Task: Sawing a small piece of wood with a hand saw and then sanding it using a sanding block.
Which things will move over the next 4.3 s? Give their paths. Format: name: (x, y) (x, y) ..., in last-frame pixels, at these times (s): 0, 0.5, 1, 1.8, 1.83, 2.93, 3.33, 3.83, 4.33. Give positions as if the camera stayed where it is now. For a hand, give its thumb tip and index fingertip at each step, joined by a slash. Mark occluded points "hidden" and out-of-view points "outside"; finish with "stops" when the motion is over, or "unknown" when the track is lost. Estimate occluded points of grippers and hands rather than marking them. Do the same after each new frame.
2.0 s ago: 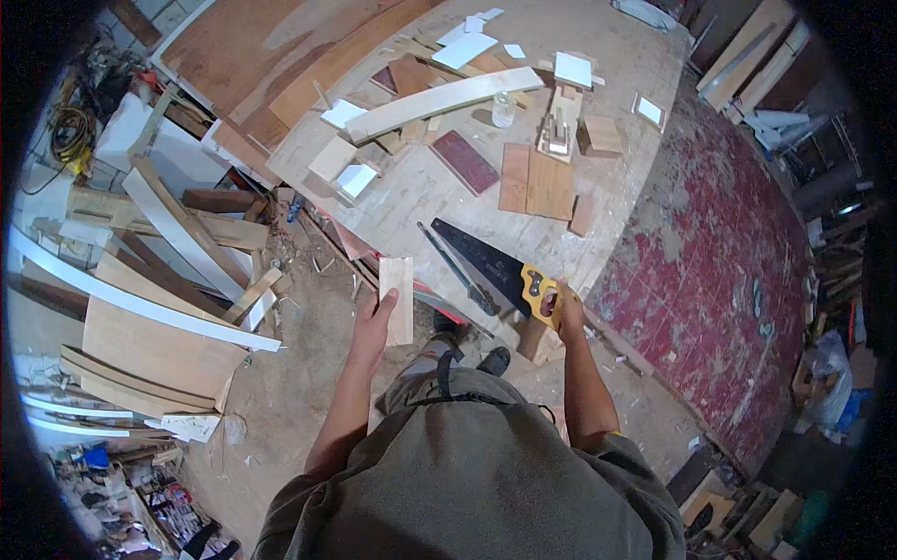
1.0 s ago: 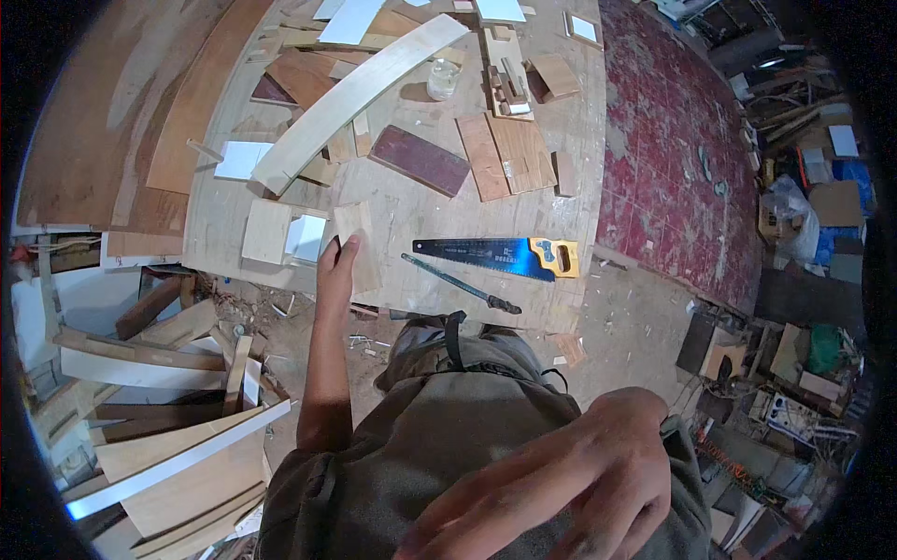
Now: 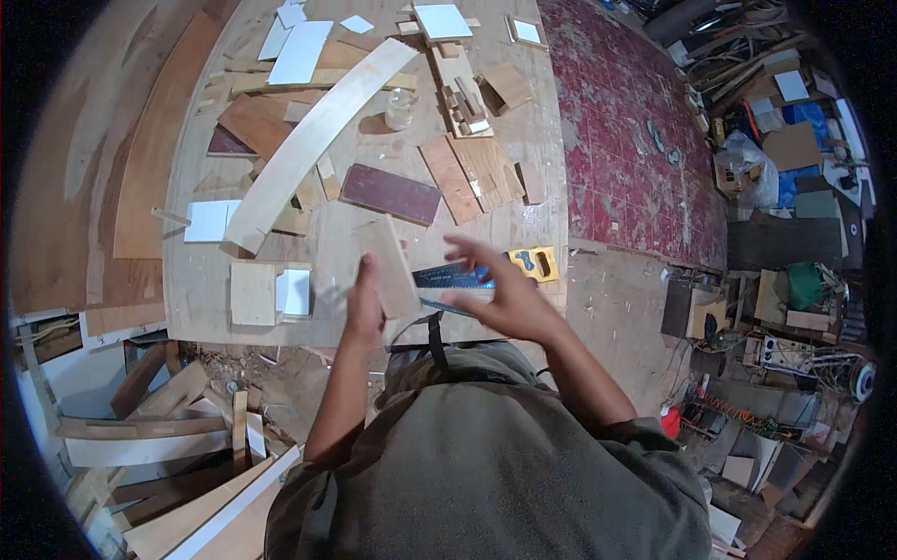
small wood piece with one white face: (388, 267) (461, 289) (504, 293) (547, 270) (551, 272) (613, 271) (614, 269) (649, 266) (593, 306)
maroon sanding block: (390, 193) (390, 193) (388, 197) (414, 224) (421, 226) (557, 291) (552, 293) (561, 306) (556, 294)
left hand: (365, 253)/(393, 245) (412, 232)/(394, 215) (391, 217)/(389, 175) (411, 222)/(388, 208) (412, 221)/(389, 207) (495, 236)/(539, 215) (488, 245)/(531, 218) (503, 280)/(533, 230) (533, 273)/(524, 226)
right hand: (450, 296)/(452, 243) (472, 299)/(474, 288) (521, 300)/(515, 292) (565, 271)/(532, 253) (565, 280)/(535, 252) (611, 300)/(612, 298) (625, 271)/(629, 260) (663, 300)/(640, 245) (593, 327)/(605, 274)

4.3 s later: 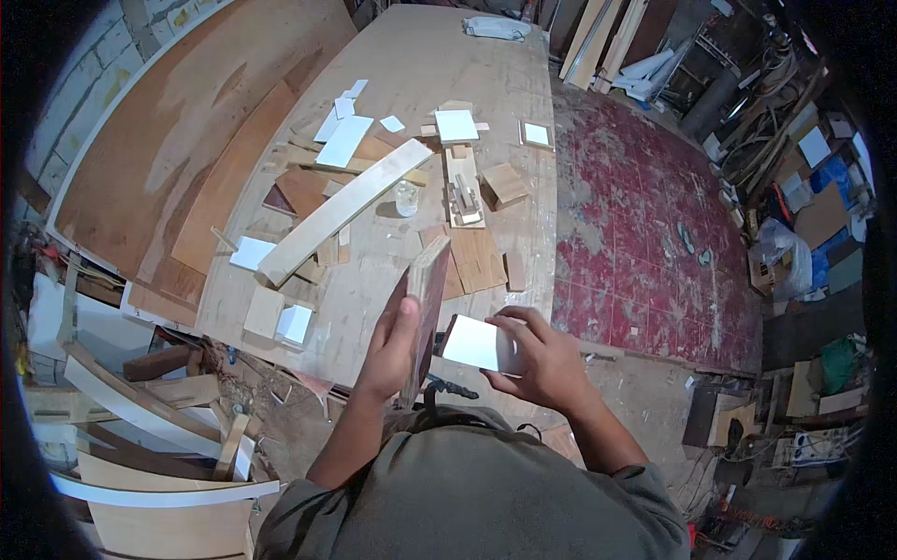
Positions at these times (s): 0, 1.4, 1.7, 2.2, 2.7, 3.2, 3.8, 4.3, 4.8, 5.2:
small wood piece with one white face: (485, 347) (441, 320) (441, 323) (439, 319) (448, 354) (416, 364) (453, 350) (515, 373) (548, 454) (541, 450)
maroon sanding block: (426, 318) (396, 320) (386, 306) (381, 282) (364, 331) (325, 346) (345, 357) (408, 387) (480, 405) (478, 401)
left hand: (402, 294)/(423, 270) (365, 278)/(409, 269) (368, 271)/(408, 266) (382, 298)/(383, 262) (385, 330)/(376, 304) (341, 344)/(340, 315) (311, 319)/(363, 308) (369, 345)/(424, 330) (427, 345)/(492, 341) (419, 352)/(489, 340)
right hand: (490, 371)/(493, 317) (465, 338)/(442, 284) (468, 340)/(443, 287) (461, 342)/(433, 295) (446, 378)/(442, 332) (431, 381)/(420, 339) (456, 328)/(464, 310) (548, 353)/(532, 323) (544, 463)/(564, 442) (530, 445)/(540, 442)

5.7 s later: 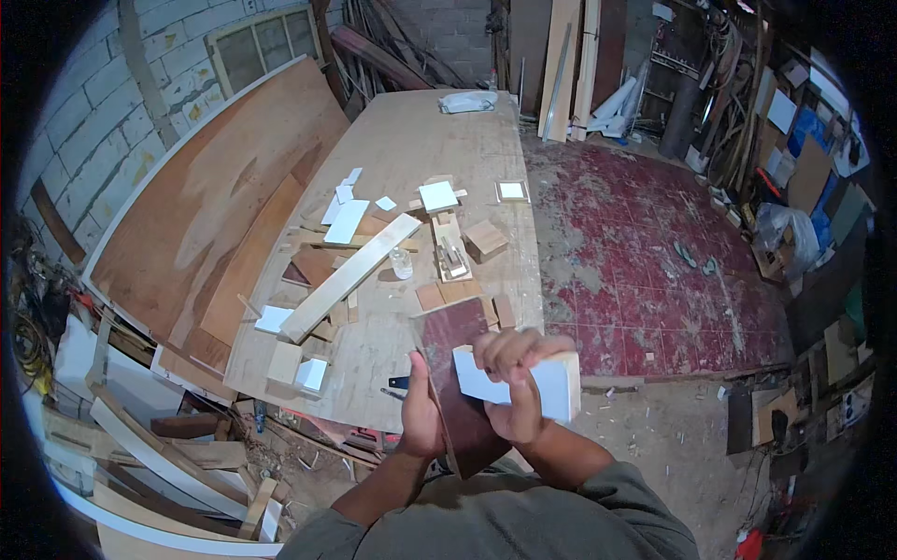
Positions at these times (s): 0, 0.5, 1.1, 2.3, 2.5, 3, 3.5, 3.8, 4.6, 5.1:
small wood piece with one white face: (516, 381) (519, 366) (513, 392) (483, 432) (490, 405) (525, 356) (528, 368) (481, 417) (389, 408) (419, 347)
maroon sanding block: (460, 384) (432, 384) (432, 393) (439, 409) (422, 408) (398, 419) (406, 429) (398, 418) (349, 381) (320, 359)
left hand: (395, 347)/(458, 334) (375, 344)/(431, 327) (376, 352)/(430, 338) (392, 364)/(446, 359) (373, 367)/(430, 359) (341, 379)/(402, 370) (355, 383)/(404, 376) (349, 377)/(378, 369) (311, 338)/(342, 335) (282, 323)/(308, 318)
right hand: (503, 386)/(524, 374) (533, 349)/(536, 327) (543, 359)/(530, 357) (504, 405)/(510, 384) (503, 394)/(509, 374) (536, 339)/(511, 348) (511, 384)/(493, 382) (495, 392)/(496, 391) (413, 365)/(424, 355) (432, 348)/(452, 330)

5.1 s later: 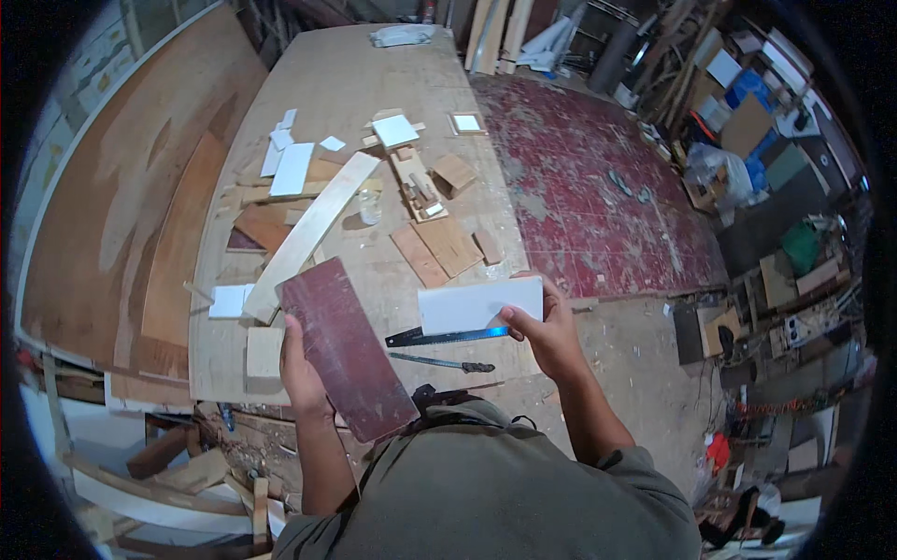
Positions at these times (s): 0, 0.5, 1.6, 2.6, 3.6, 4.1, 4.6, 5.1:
small wood piece with one white face: (481, 305) (511, 339) (537, 259) (529, 350) (522, 320) (514, 296) (580, 259) (537, 296)
maroon sanding block: (346, 349) (404, 343) (421, 361) (429, 347) (447, 335) (449, 313) (436, 316) (453, 304)
left hand: (285, 316)/(311, 299) (349, 303)/(372, 292) (371, 308)/(394, 295) (375, 302)/(404, 292) (406, 274)/(422, 270) (410, 256)/(419, 256) (367, 272)/(413, 250) (423, 272)/(434, 248)
right hand: (505, 304)/(511, 279) (506, 337)/(506, 303) (536, 305)/(532, 262) (541, 329)/(505, 315) (531, 339)/(510, 327) (542, 299)/(522, 279) (616, 246)/(555, 252) (545, 315)/(536, 257)

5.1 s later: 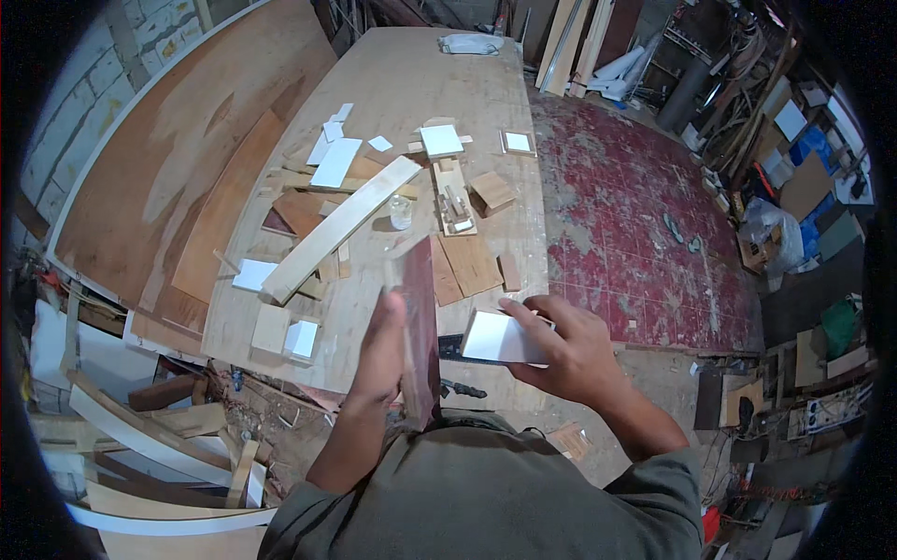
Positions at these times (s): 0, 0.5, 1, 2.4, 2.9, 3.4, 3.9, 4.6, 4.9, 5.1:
small wood piece with one white face: (505, 339) (478, 334) (474, 317) (463, 325) (497, 305) (521, 326) (580, 328) (517, 368) (511, 400) (488, 429)
maroon sanding block: (416, 329) (434, 331) (422, 325) (406, 326) (375, 338) (409, 351) (448, 347) (438, 350) (435, 332) (424, 311)
left hand: (386, 292)/(415, 269) (417, 289)/(438, 263) (405, 287)/(415, 248) (385, 278)/(410, 251) (327, 312)/(367, 284) (350, 307)/(403, 285) (382, 281)/(457, 270) (382, 293)/(453, 284) (389, 309)/(454, 286) (374, 292)/(411, 242)
right hand: (514, 359)/(507, 299) (492, 369)/(475, 313) (487, 349)/(465, 292) (478, 354)/(451, 300) (493, 331)/(498, 270) (555, 329)/(513, 273) (614, 322)/(596, 288) (490, 354)/(513, 338) (467, 386)/(496, 372) (436, 422)/(454, 413)

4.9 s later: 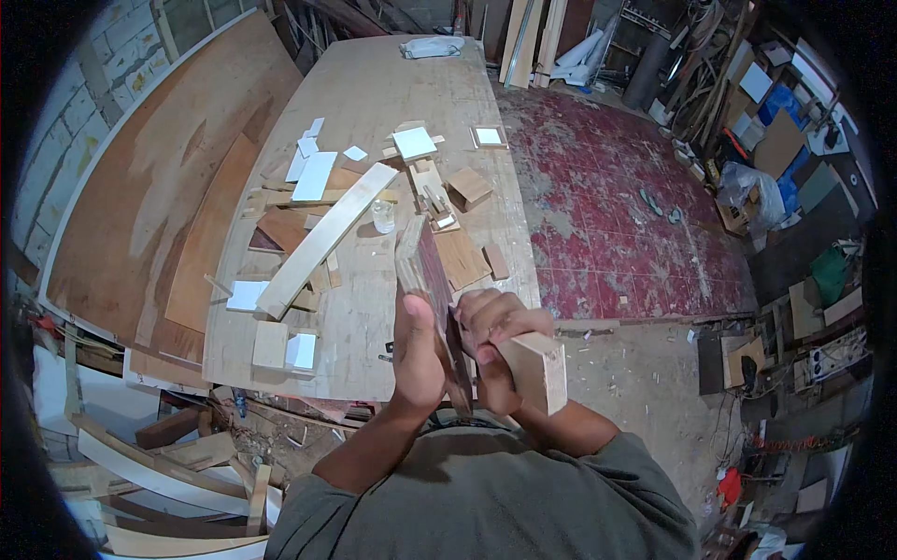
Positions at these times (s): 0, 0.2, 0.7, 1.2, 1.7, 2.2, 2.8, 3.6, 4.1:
small wood piece with one white face: (519, 361) (501, 391) (487, 427) (541, 314) (509, 296) (478, 323) (499, 336) (551, 282) (544, 288)
maroon sanding block: (436, 311) (423, 292) (438, 278) (381, 290) (412, 315) (410, 319) (417, 327) (406, 330) (430, 329)
left hand: (390, 292)/(448, 267) (375, 277)/(403, 231) (362, 271)/(399, 223) (300, 271)/(351, 228) (339, 263)/(396, 237) (341, 261)/(399, 243) (361, 257)/(426, 249) (342, 274)/(400, 257) (363, 281)/(420, 258)
right hand: (475, 354)/(500, 335) (450, 393)/(466, 380) (462, 468)/(474, 462) (567, 294)/(566, 260) (559, 281)/(548, 256) (518, 351)/(493, 323) (513, 370)/(486, 331) (577, 280)/(520, 263) (560, 261)/(528, 266)

